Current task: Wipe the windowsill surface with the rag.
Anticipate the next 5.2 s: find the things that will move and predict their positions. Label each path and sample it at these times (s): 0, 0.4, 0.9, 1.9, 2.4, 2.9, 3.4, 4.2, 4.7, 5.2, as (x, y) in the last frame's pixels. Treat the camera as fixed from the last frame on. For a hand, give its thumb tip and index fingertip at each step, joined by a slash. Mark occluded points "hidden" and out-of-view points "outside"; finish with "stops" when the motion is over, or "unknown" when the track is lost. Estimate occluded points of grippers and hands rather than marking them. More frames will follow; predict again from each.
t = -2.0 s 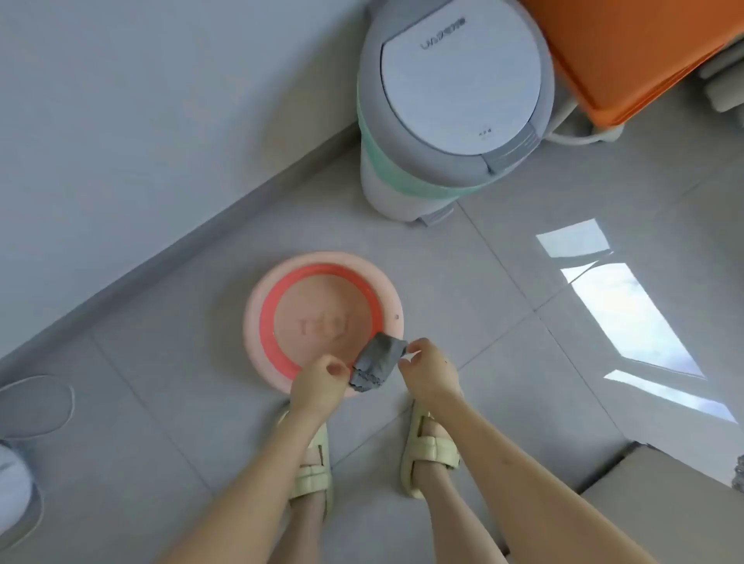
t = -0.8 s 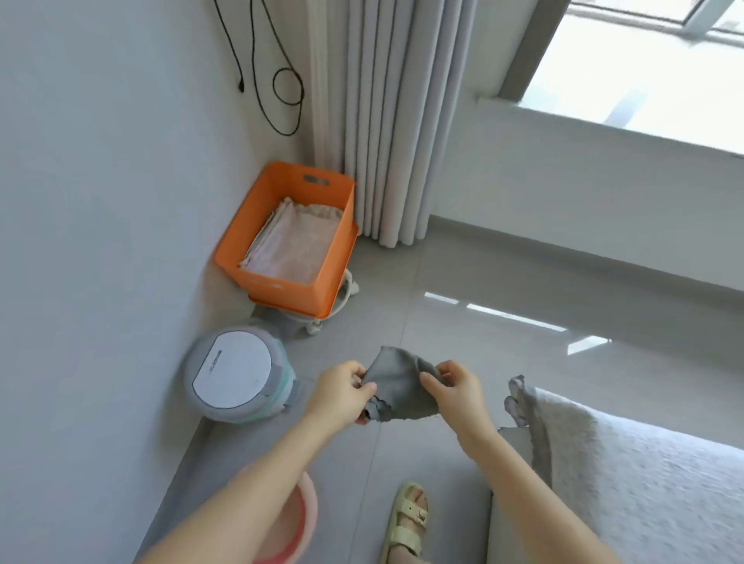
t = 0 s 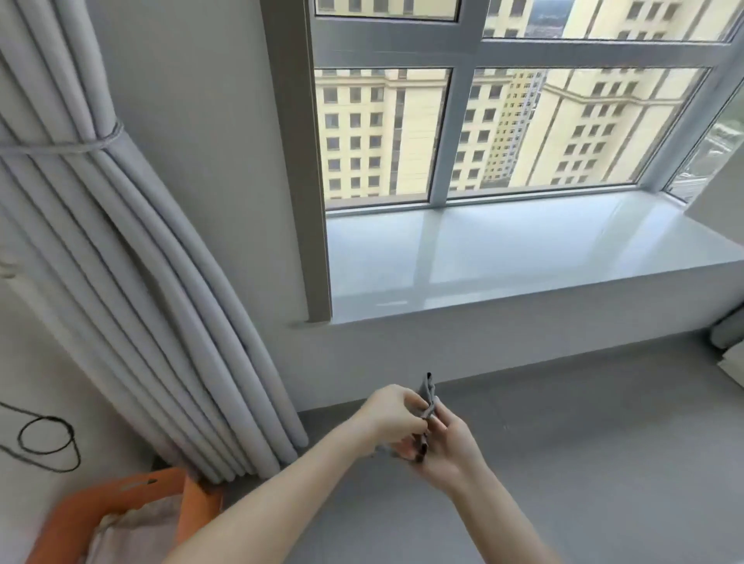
gray cleaning rag: (425, 416) (459, 300) (425, 265) (357, 275) (352, 280) (341, 250) (378, 240) (335, 236) (321, 219) (309, 220)
left hand: (420, 422)/(440, 417) (400, 295)/(406, 297) (369, 296)/(373, 292) (342, 333)/(341, 325) (355, 312)/(355, 306) (349, 293)/(348, 289) (352, 277)/(351, 274) (351, 258)/(346, 255) (350, 257)/(345, 252) (343, 251)/(343, 245)
right hand: (426, 397)/(403, 406) (473, 285)/(456, 283) (429, 261)/(424, 263) (351, 284)/(338, 282) (342, 292)/(331, 287) (337, 256)/(326, 256) (378, 248)/(367, 245) (335, 244)/(320, 241) (319, 222)/(310, 221) (315, 224)/(308, 225)

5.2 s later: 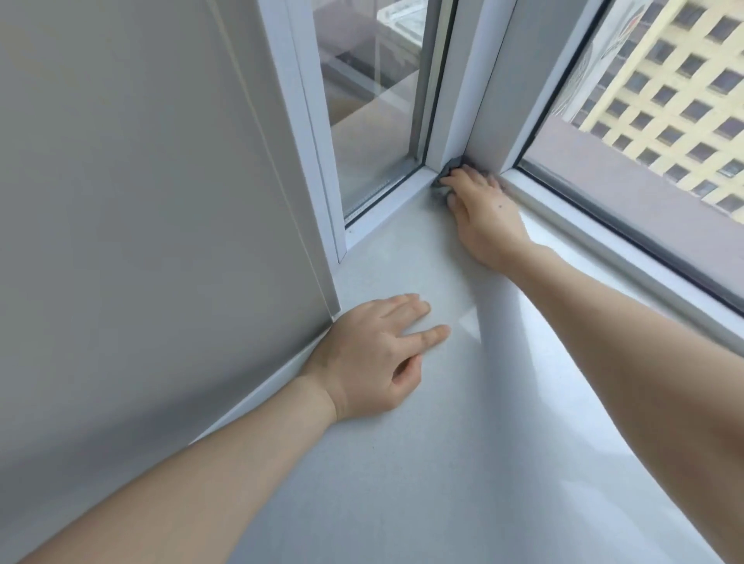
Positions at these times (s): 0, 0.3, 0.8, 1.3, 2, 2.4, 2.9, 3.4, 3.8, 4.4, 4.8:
gray cleaning rag: (455, 177) (456, 177) (605, 271) (551, 218) outside outside (609, 563) (524, 517) (565, 298) (491, 241) (596, 453)
left hand: (407, 354)/(437, 333) (409, 350)/(438, 332) (411, 349)/(437, 335) (415, 349)/(436, 334) (499, 437)/(513, 418) (483, 455)/(497, 420) (449, 424)/(457, 397) (399, 405)/(419, 386) (376, 351)/(405, 341) (377, 362)/(396, 358) (313, 414)/(346, 411)
right hand: (457, 199)/(444, 188) (466, 189)/(453, 163) (615, 298)/(598, 271) (575, 243)/(560, 205) outside outside outside/(526, 509) (473, 547)/(454, 473) (515, 284)/(522, 250) (448, 239)/(453, 210) (549, 470)/(529, 412)

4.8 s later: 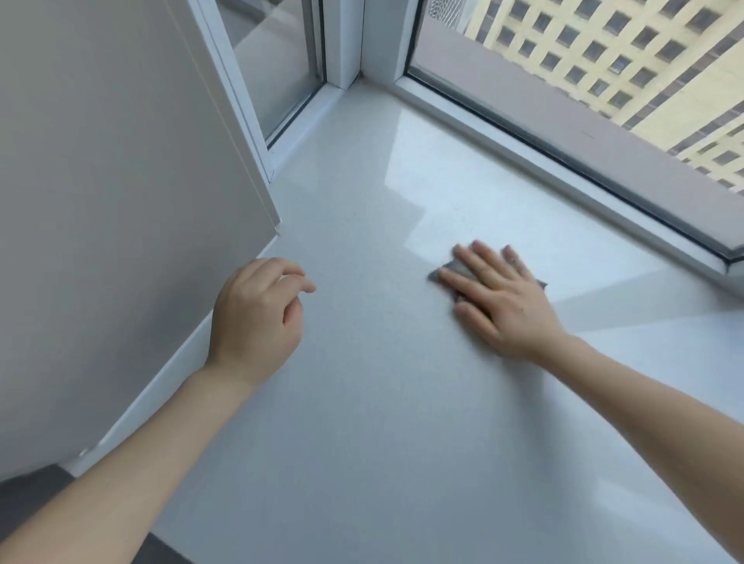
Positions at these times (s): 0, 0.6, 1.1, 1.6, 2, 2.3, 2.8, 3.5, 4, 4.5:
gray cleaning rag: (484, 280) (618, 297) (517, 330) (356, 515) (360, 303) (289, 556) (415, 494) outside outside outside
left hand: (278, 296)/(304, 290) (293, 386)/(298, 344) (297, 393)/(292, 346) (167, 456)/(178, 406) outside/(117, 505) outside/(99, 557) outside/(250, 517) outside outside outside
right hand: (455, 300)/(440, 268) (591, 308)/(582, 272) (505, 353)/(479, 317) outside/(309, 539) (313, 316)/(327, 267) outside (397, 535)/(376, 479) outside/(600, 559) outside outside

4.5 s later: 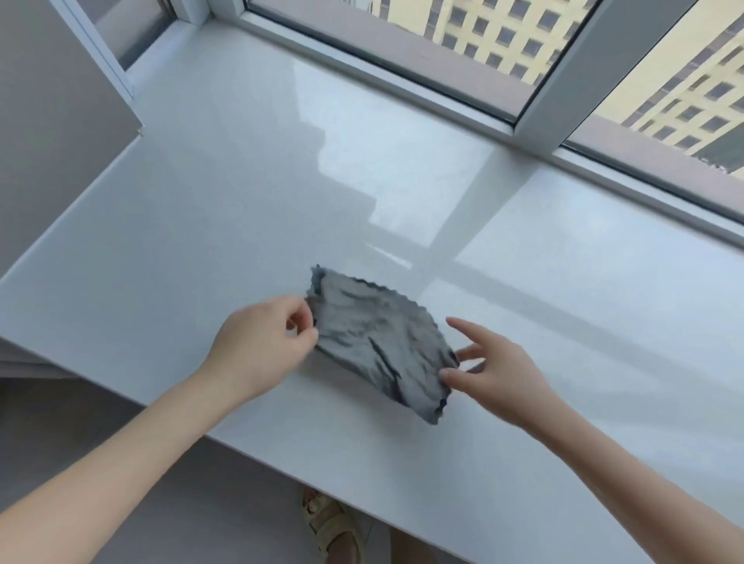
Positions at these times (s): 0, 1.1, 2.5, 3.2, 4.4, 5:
gray cleaning rag: (378, 341) (404, 238) (377, 444) (389, 441) (448, 150) (532, 209)
left hand: (318, 323)/(309, 327) (251, 206)/(261, 161) (205, 330)/(228, 285) (248, 336)/(249, 311) (416, 197)/(404, 171) (414, 198)/(403, 172)
right hand: (445, 367)/(439, 321) (388, 254)/(370, 234) (355, 474)/(329, 442) (373, 466)/(347, 437) (433, 152)/(418, 132) (505, 201)/(508, 174)

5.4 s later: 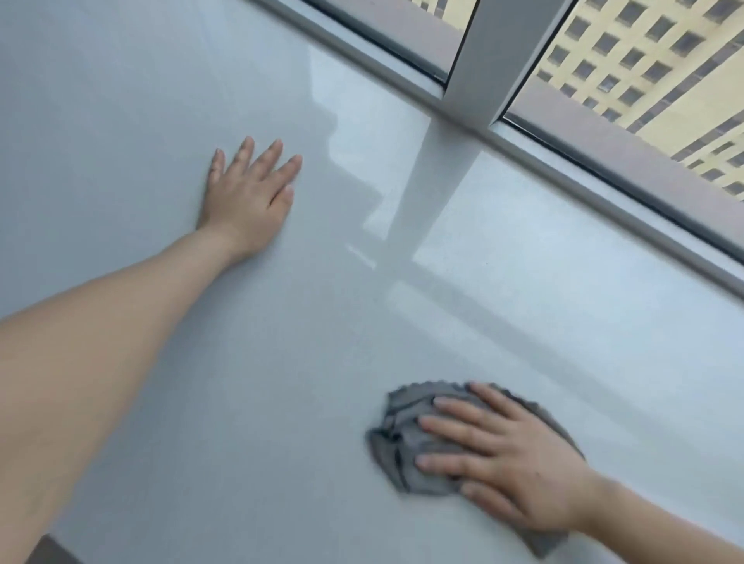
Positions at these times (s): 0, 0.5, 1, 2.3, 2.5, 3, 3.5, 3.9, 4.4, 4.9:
gray cleaning rag: (465, 454) (396, 514) (320, 503) (523, 392) (577, 273) (477, 172) (726, 341) (569, 195) (628, 228) (734, 362)
left hand: (286, 183)/(294, 154) (295, 291)/(308, 263) (273, 336)/(296, 305) (401, 239)/(400, 205) (416, 216)/(416, 182) (415, 219)/(404, 192) (412, 217)/(405, 188) (414, 214)/(404, 185) (414, 220)/(403, 190) (432, 235)/(413, 204)
right hand: (456, 475)/(416, 448) (358, 562)/(331, 508) (259, 523)/(264, 459) (495, 399)/(471, 362) (534, 247)/(539, 219) (452, 168)/(439, 145) (693, 305)/(699, 283) (545, 180)/(552, 156) (612, 234)/(614, 204) outside

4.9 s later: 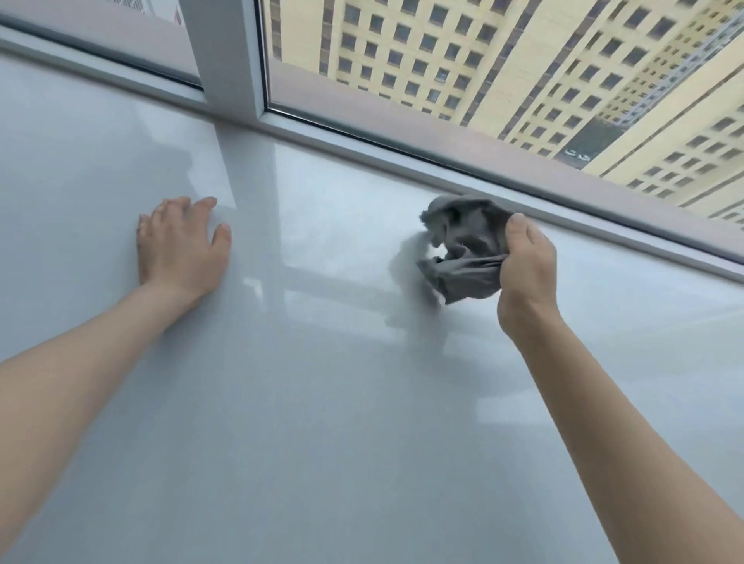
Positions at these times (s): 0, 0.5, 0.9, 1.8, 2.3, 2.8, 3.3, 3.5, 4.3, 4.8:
gray cleaning rag: (465, 250) (462, 349) (381, 329) (555, 267) (571, 305) (516, 281) (433, 190) (517, 219) (599, 344) (583, 275)
left hand: (222, 226)/(205, 204) (264, 259)/(251, 231) (265, 262)/(255, 233) (261, 260)/(251, 236) (319, 287)/(305, 264) (376, 263)/(370, 239) (378, 265)/(367, 251) (376, 266)/(362, 250) (371, 308)/(351, 285) (400, 321)/(381, 295)
right hand: (515, 216)/(489, 224) (417, 339)/(403, 309) (326, 355)/(311, 319) (538, 244)/(533, 226) (655, 260)/(632, 271) (515, 282)/(496, 269) (434, 207)/(417, 196) (511, 232)/(493, 223) (637, 308)/(600, 309) (564, 284)/(551, 260)

